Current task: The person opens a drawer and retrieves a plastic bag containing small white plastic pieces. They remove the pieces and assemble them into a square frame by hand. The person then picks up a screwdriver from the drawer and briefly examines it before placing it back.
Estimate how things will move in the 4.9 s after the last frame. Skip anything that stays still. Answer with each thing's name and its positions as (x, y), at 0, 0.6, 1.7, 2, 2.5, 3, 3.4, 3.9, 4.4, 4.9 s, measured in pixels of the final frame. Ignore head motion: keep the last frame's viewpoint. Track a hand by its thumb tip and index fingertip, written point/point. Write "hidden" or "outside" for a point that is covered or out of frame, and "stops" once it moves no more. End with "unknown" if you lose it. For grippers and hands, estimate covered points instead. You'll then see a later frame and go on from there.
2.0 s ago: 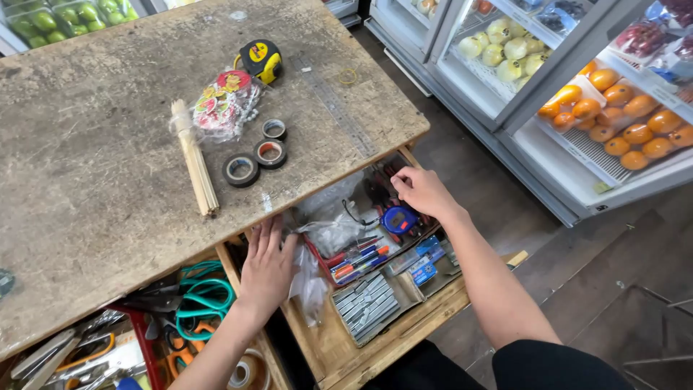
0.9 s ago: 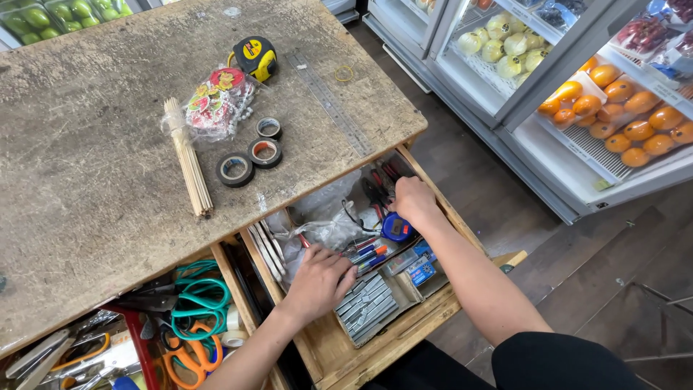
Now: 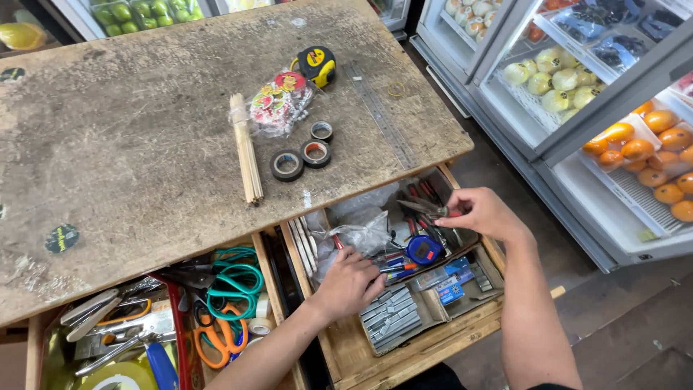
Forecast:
red and black needle-nose pliers: (436, 211) (347, 215) (213, 174) stops
blue tape measure: (424, 250) (424, 250) (416, 243) (427, 223) (374, 130) (375, 141) stops
plastic bag of white pieces: (365, 233) (365, 233) (365, 233) (365, 233) (365, 233) (365, 233) (365, 233) (377, 234) (373, 222) (385, 213)
left hand: (386, 277)/(371, 284) (377, 268)/(340, 219) (243, 196)/(214, 186) (230, 203)/(208, 195) (227, 207)/(208, 202) (246, 208)/(224, 197) (315, 234)/(304, 222) (373, 251)/(362, 225) (365, 219)/(358, 222) (367, 204)/(369, 199)
right hand: (441, 225)/(452, 218) (320, 224)/(332, 220) (406, 260)/(421, 228) (405, 237)/(425, 224) (359, 129)/(387, 125) (410, 225)/(421, 226) (415, 244)/(429, 229) (401, 243)/(397, 233) (413, 244)/(411, 235) (388, 239)/(382, 209)

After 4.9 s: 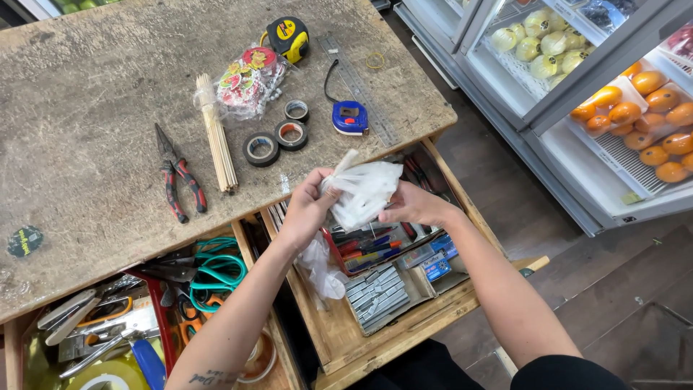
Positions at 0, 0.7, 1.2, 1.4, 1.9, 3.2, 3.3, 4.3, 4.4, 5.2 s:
plastic bag of white pieces: (362, 193) (372, 188) (357, 200) (349, 203) (314, 239) (314, 239) (314, 240) (311, 234) stops
left hand: (341, 184)/(343, 179) (321, 170)/(343, 178) (353, 196)/(346, 176) (346, 196)/(336, 174) (314, 238)/(313, 221) (310, 233)/(312, 238) (311, 236)/(314, 238) (308, 237)/(306, 244) (308, 237)/(307, 244) (304, 230)/(311, 230)
right hand: (365, 220)/(359, 188) (395, 174)/(380, 172) (381, 186)/(365, 169) (381, 174)/(376, 163) (319, 229)/(316, 222) (321, 234)/(318, 230) (323, 234)/(319, 233) (320, 236)/(321, 233) (321, 233)/(323, 232) (327, 225)/(328, 231)

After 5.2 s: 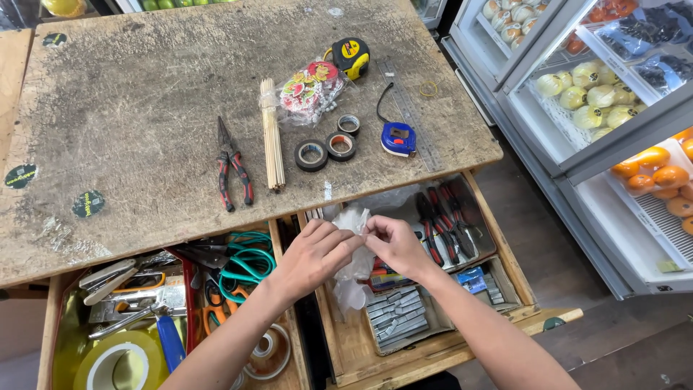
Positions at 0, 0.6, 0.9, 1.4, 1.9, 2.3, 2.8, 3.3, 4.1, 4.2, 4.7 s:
left hand: (351, 238)/(358, 240) (346, 235)/(356, 236) (350, 238)/(354, 241) (352, 230)/(360, 229) (333, 217)/(334, 214) (350, 226)/(355, 222) (337, 214)/(339, 199) (349, 230)/(345, 217) (341, 221)/(339, 211) (341, 223)/(326, 197) (330, 228)/(332, 212)
right hand: (366, 238)/(366, 244) (357, 240)/(363, 223) (363, 236)/(364, 237) (365, 240)/(365, 237) (374, 226)/(369, 227) (367, 227)/(361, 228) (363, 235)/(362, 236) (370, 214)/(367, 218) (358, 231)/(353, 224) (361, 227)/(358, 223) (377, 218)/(377, 217)

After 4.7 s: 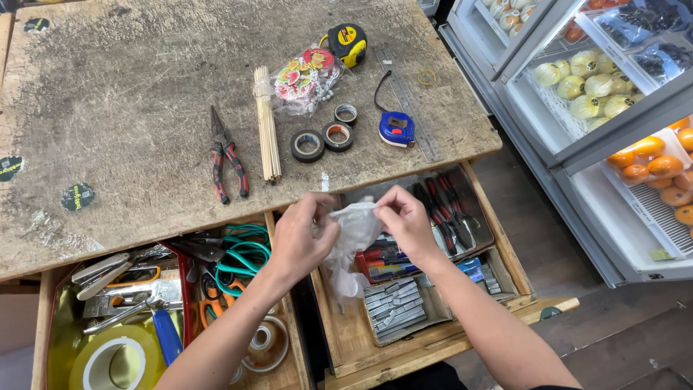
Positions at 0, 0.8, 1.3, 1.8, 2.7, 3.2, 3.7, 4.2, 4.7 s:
small white plastic piece: hidden hidden hidden hidden (361, 208) (369, 203) (375, 219) (379, 229) (379, 230)
small white plastic piece: hidden hidden hidden hidden hidden hidden (325, 224) (338, 224) (345, 226)
left hand: (329, 221)/(330, 204) (307, 213)/(320, 194) (349, 249)/(367, 240) (326, 255)/(329, 213) (332, 245)/(335, 230) (331, 217)/(343, 211) (343, 227)/(341, 216) (341, 228)/(343, 220) (341, 229)/(340, 227)
right hand: (376, 210)/(376, 209) (373, 224)/(367, 201) (393, 190)/(369, 197) (361, 225)/(358, 226) (363, 217)/(363, 210) (363, 211)/(357, 210) (371, 222)/(367, 216) (368, 231)/(367, 219) (366, 233)/(367, 224)

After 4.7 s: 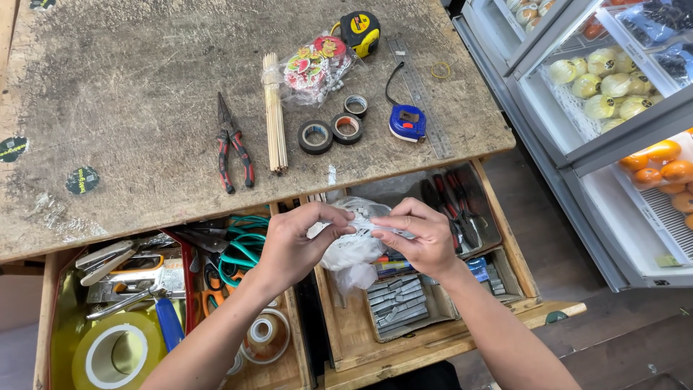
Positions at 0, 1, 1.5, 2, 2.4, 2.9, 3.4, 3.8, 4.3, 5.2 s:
small white plastic piece: (386, 227) (371, 229) (371, 229) (368, 230) (367, 224) (367, 227) (372, 225) (377, 231) (383, 227) (381, 222)
left hand: (347, 225)/(346, 223) (363, 230)/(363, 231) (361, 232)/(359, 236) (351, 224)/(366, 223) (350, 227)/(358, 216) (352, 228)/(357, 225) (357, 230)/(363, 223) (359, 233)/(361, 227) (354, 230)/(360, 225) (356, 227)/(364, 216)
right hand: (372, 230)/(373, 220) (369, 230)/(368, 224) (370, 230)/(369, 224) (368, 229)/(363, 228) (372, 224)/(364, 219) (371, 230)/(364, 225) (376, 225)/(373, 222) (371, 231)/(371, 225) (370, 228)/(373, 220) (383, 218)/(376, 217)

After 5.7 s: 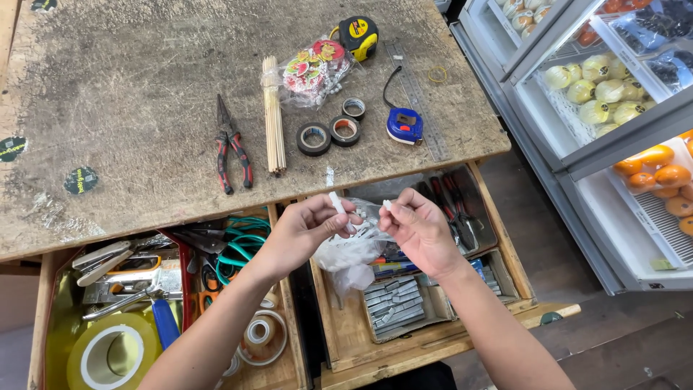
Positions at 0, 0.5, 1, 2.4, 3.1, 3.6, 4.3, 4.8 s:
small white plastic piece: (388, 205) (375, 169) (368, 184) (364, 203) (343, 204) (340, 204) (348, 193) (357, 205)
small white plastic piece: (340, 210) (323, 193) (290, 200) (303, 198) (305, 203) (315, 203) (308, 193) (313, 211)
left hand: (344, 217)/(353, 210) (335, 203)/(338, 191) (301, 212)/(296, 187) (318, 200)/(311, 189) (323, 202)/(320, 196) (321, 202)/(324, 200) (329, 200)/(326, 187) (329, 218)/(321, 201)
right hand: (394, 208)/(394, 206) (380, 173)/(363, 156) (380, 186)/(385, 166) (355, 210)/(379, 202) (347, 202)/(343, 198) (347, 199)/(337, 196) (343, 197)/(342, 188) (340, 214)/(345, 192)

